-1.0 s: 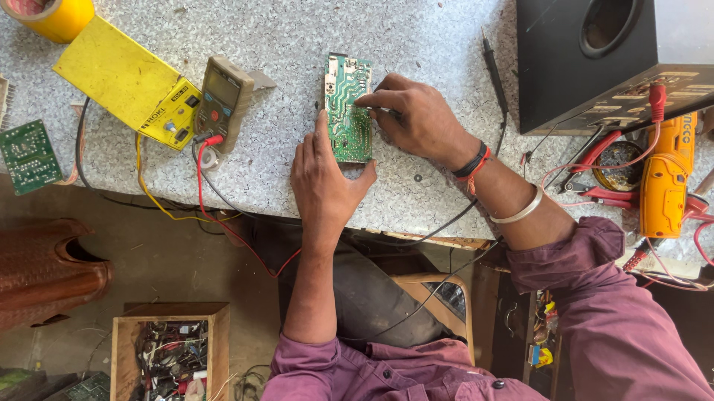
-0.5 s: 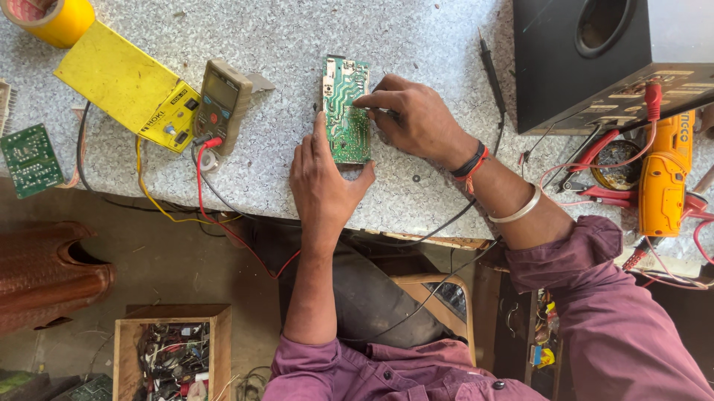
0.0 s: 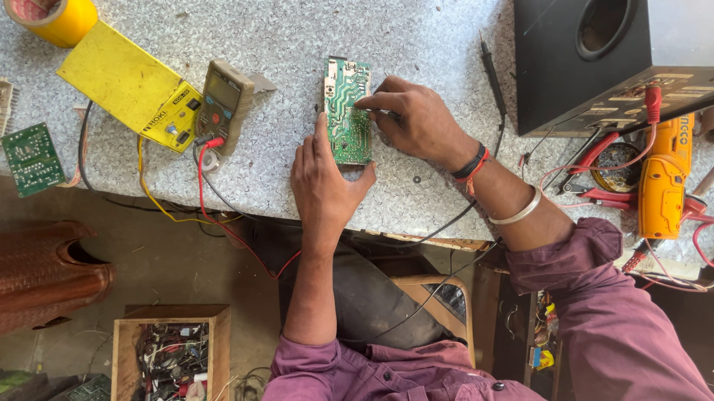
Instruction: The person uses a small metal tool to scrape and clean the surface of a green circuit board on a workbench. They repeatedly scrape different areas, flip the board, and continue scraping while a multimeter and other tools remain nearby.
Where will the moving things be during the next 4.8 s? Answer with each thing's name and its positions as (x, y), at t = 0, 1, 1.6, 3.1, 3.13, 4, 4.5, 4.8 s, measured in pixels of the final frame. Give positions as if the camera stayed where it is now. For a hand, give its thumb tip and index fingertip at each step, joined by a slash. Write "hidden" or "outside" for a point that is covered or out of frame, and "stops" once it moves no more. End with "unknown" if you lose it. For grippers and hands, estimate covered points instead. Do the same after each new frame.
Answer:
long green circuit board: (347, 111) (347, 112) (349, 110) (359, 119) stops
small metal scraping tool: (376, 111) (375, 112) (386, 97) (383, 101) stops
left hand: (373, 166)/(320, 113) (373, 166)/(319, 112) (374, 166)/(320, 112) (378, 178)/(333, 114) stops
right hand: (378, 119)/(360, 107) (376, 118)/(358, 109) (388, 99)/(372, 92) (378, 103)/(364, 95) stops

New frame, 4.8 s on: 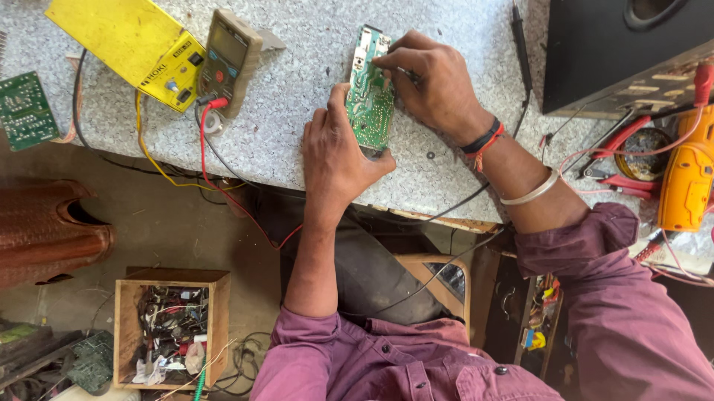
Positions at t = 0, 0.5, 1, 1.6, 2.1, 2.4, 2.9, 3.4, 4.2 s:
right hand: (393, 71)/(378, 65) (390, 74)/(375, 66) (385, 78)/(371, 73) (387, 83)/(372, 71) stops

